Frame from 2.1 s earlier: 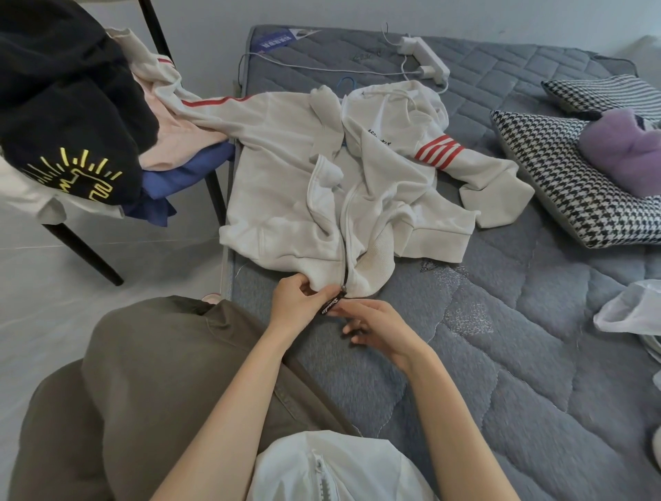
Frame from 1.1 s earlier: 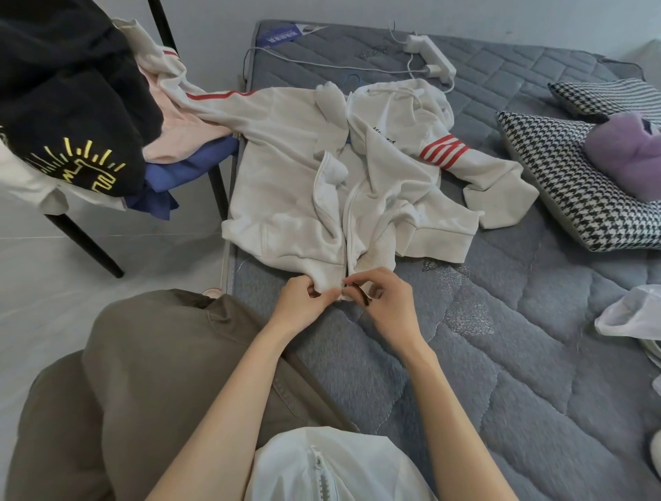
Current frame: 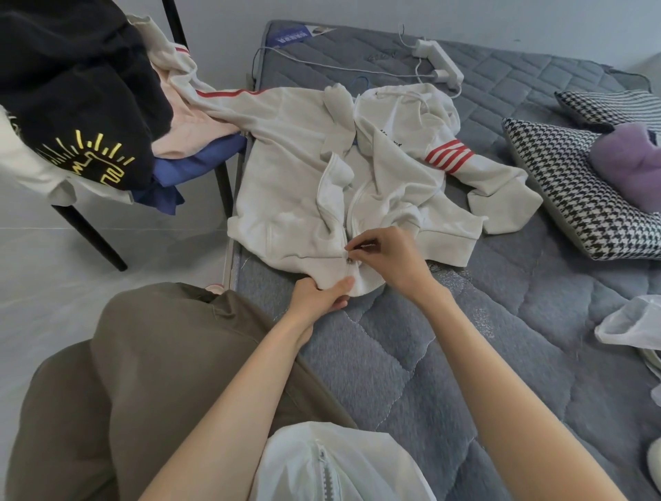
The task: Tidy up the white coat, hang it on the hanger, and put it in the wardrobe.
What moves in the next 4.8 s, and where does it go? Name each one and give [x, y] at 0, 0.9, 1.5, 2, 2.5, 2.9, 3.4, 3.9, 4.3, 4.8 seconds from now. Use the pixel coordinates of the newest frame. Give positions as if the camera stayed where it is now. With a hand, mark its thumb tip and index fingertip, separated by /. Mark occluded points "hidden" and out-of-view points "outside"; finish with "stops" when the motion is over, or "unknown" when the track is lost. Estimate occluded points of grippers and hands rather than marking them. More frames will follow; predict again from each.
white zip hoodie with red stripes: [352, 191] [354, 184] [349, 183] [363, 172] [349, 169] [353, 179] [353, 182] [354, 185] [358, 169] outside
blue clothes hanger: [364, 87] [364, 87] [364, 87] [364, 87] [364, 87] [364, 87] [363, 98] [364, 108] [371, 45] outside
left hand: [352, 280]/[346, 279] [363, 240]/[338, 252] [352, 258]/[328, 270] [354, 148]/[349, 155] [349, 170]/[337, 190] [351, 181]/[335, 148] [350, 187]/[338, 155] [350, 185]/[339, 156] [345, 182]/[339, 146] outside
right hand: [352, 253]/[347, 250] [359, 212]/[357, 209] [358, 135]/[353, 132] [362, 117]/[360, 111] [356, 79]/[350, 79] [364, 85]/[365, 90] [366, 87]/[374, 98] [370, 118]/[373, 122] [367, 52]/[368, 58] outside

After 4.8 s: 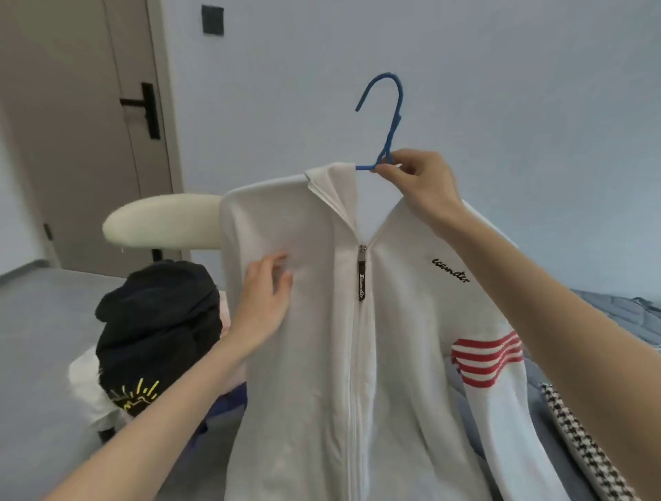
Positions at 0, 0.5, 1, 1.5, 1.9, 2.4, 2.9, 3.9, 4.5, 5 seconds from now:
white zip hoodie with red stripes: [362, 356] [98, 321] hidden hidden outside outside outside outside outside outside
blue clothes hanger: [385, 158] outside hidden outside outside outside outside outside outside outside
left hand: [289, 269]/[288, 253] outside unknown
right hand: [379, 163]/[373, 169] outside unknown

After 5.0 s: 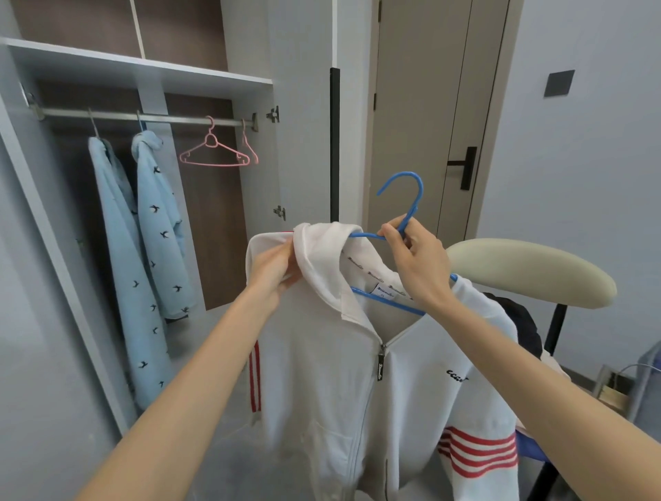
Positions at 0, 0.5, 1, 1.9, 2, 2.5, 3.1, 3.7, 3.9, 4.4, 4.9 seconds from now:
white zip hoodie with red stripes: [372, 382] [384, 406] [385, 393] [388, 400] [388, 404] [382, 415] [364, 411] [326, 396] [320, 402] [293, 407] [299, 422]
blue clothes hanger: [400, 229] [404, 242] [415, 229] [431, 239] [426, 241] [377, 249] [349, 258] [305, 288] [296, 278] [275, 268] [284, 267]
left hand: [306, 238]/[305, 239] [317, 282]/[324, 286] [279, 262]/[259, 259] [282, 267]/[282, 272] [278, 276]/[277, 279] [348, 260]/[346, 275] [320, 267]/[326, 284] [302, 298]/[310, 318] [289, 289]/[296, 303] [276, 264]/[273, 287] [286, 263]/[283, 286]
right hand: [389, 224]/[382, 236] [395, 234]/[392, 248] [405, 224]/[397, 236] [423, 233]/[414, 243] [417, 235]/[409, 246] [362, 249]/[362, 260] [403, 291]/[416, 275] [386, 235]/[384, 229] [363, 224]/[361, 218] [387, 288]/[383, 260] [346, 280]/[353, 290]

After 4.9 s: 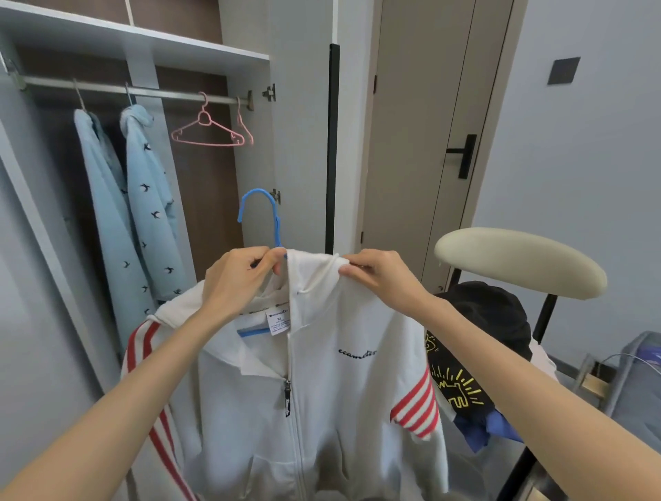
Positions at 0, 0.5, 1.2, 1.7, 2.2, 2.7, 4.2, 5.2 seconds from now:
white zip hoodie with red stripes: [289, 403] [302, 410] [302, 405] [311, 408] [312, 404] [314, 404] [328, 403] [311, 415]
blue clothes hanger: [278, 249] [313, 253] [309, 246] [307, 266] [306, 256] [299, 252] [301, 259] [326, 252]
left hand: [279, 245]/[276, 268] [311, 253]/[302, 280] [311, 245]/[305, 262] [311, 265]/[302, 280] [308, 254]/[303, 279] [301, 248]/[299, 274] [305, 256]/[300, 281] [328, 250]/[317, 258]
right hand: [341, 263]/[347, 274] [342, 246]/[340, 252] [334, 242]/[336, 249] [367, 241]/[362, 249] [369, 219]/[369, 234] [371, 222]/[387, 234] [399, 200]/[393, 204] [360, 265]/[366, 281]

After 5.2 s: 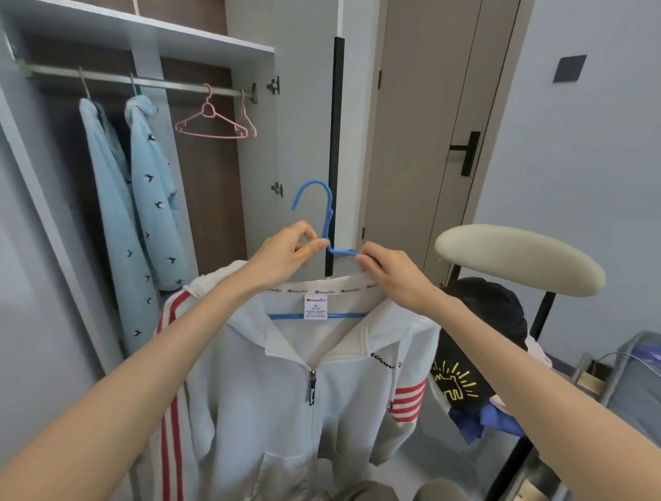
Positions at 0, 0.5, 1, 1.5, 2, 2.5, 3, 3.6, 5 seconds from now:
white zip hoodie with red stripes: [308, 398] [347, 365] [348, 359] [356, 361] [371, 330] [374, 337] [357, 377] [363, 379] [349, 380]
blue clothes hanger: [325, 242] [379, 197] [381, 206] [404, 200] [409, 163] [387, 178] [375, 209] [367, 207] [385, 211]
left hand: [328, 239]/[317, 247] [255, 243]/[252, 230] [272, 222]/[277, 223] [272, 251]/[280, 250] [297, 323]/[304, 317] [334, 261]/[318, 240] [304, 239]/[301, 243] [308, 237]/[285, 238] [245, 223]/[249, 235]
right hand: [359, 255]/[364, 271] [409, 215]/[401, 230] [408, 223]/[399, 237] [433, 219]/[420, 229] [437, 182]/[426, 194] [411, 196]/[402, 210] [389, 219]/[430, 235] [382, 211]/[404, 241] [397, 222]/[424, 255]

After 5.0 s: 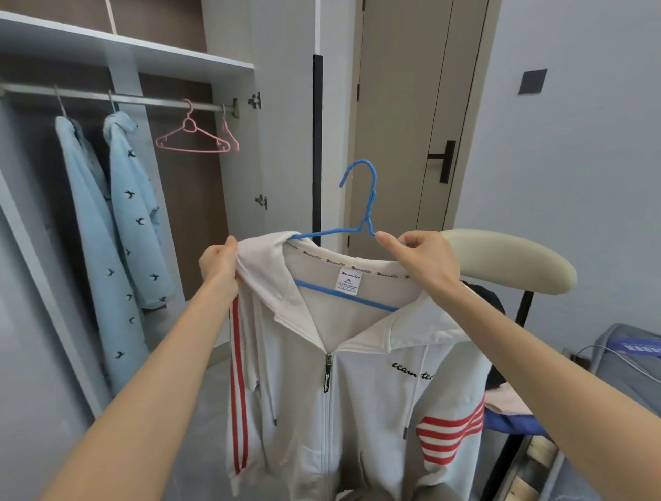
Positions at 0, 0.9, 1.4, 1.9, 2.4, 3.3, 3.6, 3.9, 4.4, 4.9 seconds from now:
white zip hoodie with red stripes: [341, 387] [319, 384] [297, 356] [294, 260] [264, 102] [276, 146] [274, 142] [239, 136] [178, 135] [159, 153]
blue clothes hanger: [368, 221] [320, 219] [283, 214] [275, 178] [252, 36] [264, 94] [234, 96] [203, 96] [168, 97] [154, 113]
left hand: [232, 237]/[236, 249] [296, 225]/[301, 238] [270, 222]/[273, 228] [265, 187]/[270, 191] [238, 43]/[246, 48] [252, 100]/[253, 99] [199, 104]/[197, 98] [148, 101]/[139, 89] [119, 114]/[107, 102] [118, 125]/[109, 110]
right hand: [380, 231]/[407, 262] [390, 268]/[404, 263] [367, 241]/[370, 243] [345, 199]/[345, 202] [329, 74]/[328, 77] [277, 96]/[275, 94] [246, 107]/[244, 106] [211, 107]/[211, 106] [174, 110]/[170, 105] [162, 123]/[152, 118]

